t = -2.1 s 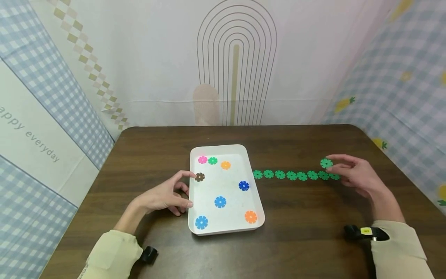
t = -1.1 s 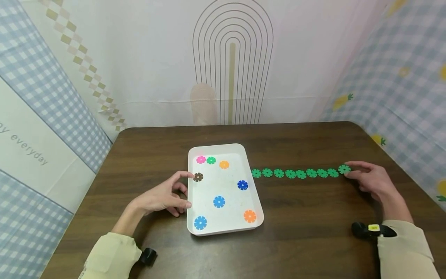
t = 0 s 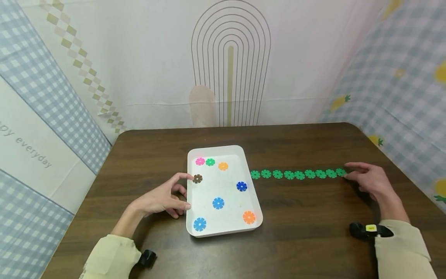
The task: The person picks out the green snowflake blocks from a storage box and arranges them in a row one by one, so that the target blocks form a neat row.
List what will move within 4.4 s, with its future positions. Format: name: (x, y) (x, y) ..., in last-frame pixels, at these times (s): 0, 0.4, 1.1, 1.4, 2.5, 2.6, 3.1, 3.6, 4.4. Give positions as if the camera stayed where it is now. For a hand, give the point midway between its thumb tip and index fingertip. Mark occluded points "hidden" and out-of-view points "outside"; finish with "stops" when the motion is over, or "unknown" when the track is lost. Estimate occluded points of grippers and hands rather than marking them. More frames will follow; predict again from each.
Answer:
right hand: (345, 170) (337, 149) (269, 134) (243, 136) (214, 153) (214, 155) (213, 160) (212, 162) (210, 164)

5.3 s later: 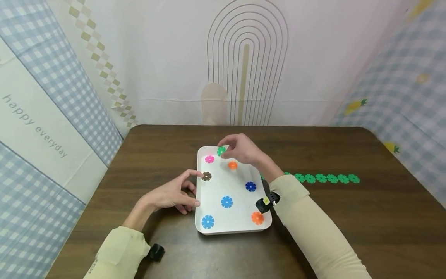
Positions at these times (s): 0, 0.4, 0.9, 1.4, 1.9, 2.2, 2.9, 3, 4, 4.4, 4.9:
green snowflake block: (222, 151) (228, 147) (243, 147) (255, 157) (270, 164) (278, 167) (295, 166) (298, 164) (334, 162) (349, 165) (365, 170)
right hand: (221, 152) (228, 148) (244, 148) (257, 157) (271, 164) (279, 167) (296, 166) (299, 165) (333, 161) (347, 164) (364, 169)

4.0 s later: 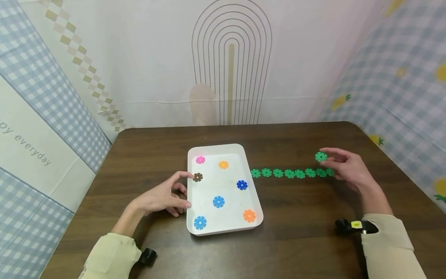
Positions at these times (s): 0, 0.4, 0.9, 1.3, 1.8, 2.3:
green snowflake block: (321, 157) (336, 159) (351, 164) (354, 168) stops
right hand: (321, 156) (334, 158) (350, 163) (357, 168) stops

